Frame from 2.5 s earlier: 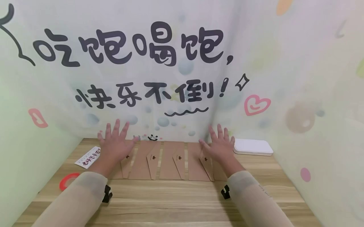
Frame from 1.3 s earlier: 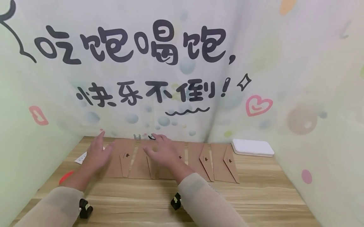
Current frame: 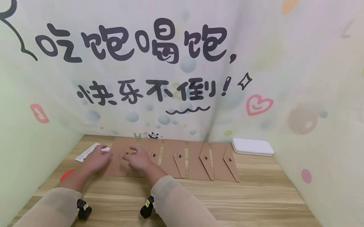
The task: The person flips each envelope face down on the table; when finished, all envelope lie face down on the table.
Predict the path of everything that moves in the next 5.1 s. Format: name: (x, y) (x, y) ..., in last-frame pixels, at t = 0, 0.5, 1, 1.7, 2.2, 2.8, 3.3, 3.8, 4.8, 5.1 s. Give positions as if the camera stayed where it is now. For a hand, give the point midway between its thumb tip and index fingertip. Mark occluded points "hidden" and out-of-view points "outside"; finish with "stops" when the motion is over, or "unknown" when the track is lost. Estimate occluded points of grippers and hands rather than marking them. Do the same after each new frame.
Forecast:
left hand: (109, 147) (117, 153) (128, 153) (126, 148) (114, 146) (105, 154) (110, 151) (136, 145) (142, 150) (143, 151)
right hand: (125, 151) (130, 152) (126, 153) (120, 151) (122, 153) (126, 153) (130, 150) (151, 146) (160, 149) (159, 150)

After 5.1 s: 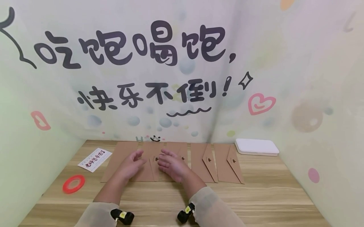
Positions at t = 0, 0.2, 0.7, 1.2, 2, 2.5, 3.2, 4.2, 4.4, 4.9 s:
left hand: (144, 155) (144, 155) (147, 155) (152, 155) (150, 151) (144, 148) (138, 153) (146, 151) (151, 148) (164, 147)
right hand: (161, 153) (162, 152) (163, 151) (159, 151) (148, 155) (150, 159) (159, 154) (161, 150) (164, 145) (185, 143)

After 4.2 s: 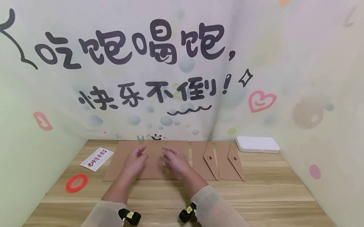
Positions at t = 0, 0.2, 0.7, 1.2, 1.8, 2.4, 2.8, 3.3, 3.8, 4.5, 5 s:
left hand: (147, 150) (152, 147) (165, 146) (170, 148) (173, 151) (176, 154) (179, 153) (179, 148) (177, 146) (168, 150) (169, 153)
right hand: (162, 149) (165, 144) (186, 141) (190, 146) (190, 148) (192, 148) (188, 149) (181, 148) (177, 151) (188, 150) (190, 149)

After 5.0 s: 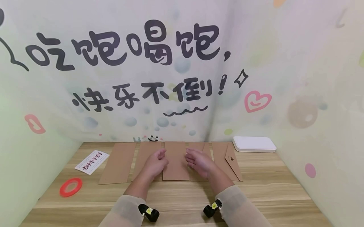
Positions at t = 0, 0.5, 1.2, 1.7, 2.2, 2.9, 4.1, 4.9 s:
left hand: (166, 154) (175, 153) (197, 155) (199, 157) (208, 156) (210, 153) (191, 156) (193, 158)
right hand: (186, 150) (204, 140) (216, 149) (216, 150) (209, 152) (208, 150) (214, 152) (214, 153)

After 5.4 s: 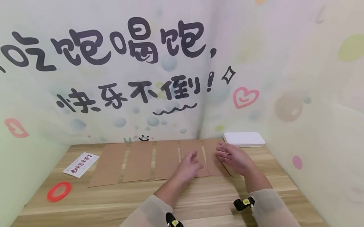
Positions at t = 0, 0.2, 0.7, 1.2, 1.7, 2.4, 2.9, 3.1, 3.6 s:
left hand: (200, 157) (209, 156) (214, 152) (211, 152) (215, 154) (226, 153) (226, 154) (224, 153) (219, 154)
right hand: (219, 144) (228, 145) (233, 147) (233, 148) (234, 146) (224, 147) (221, 148) (221, 150) (227, 150)

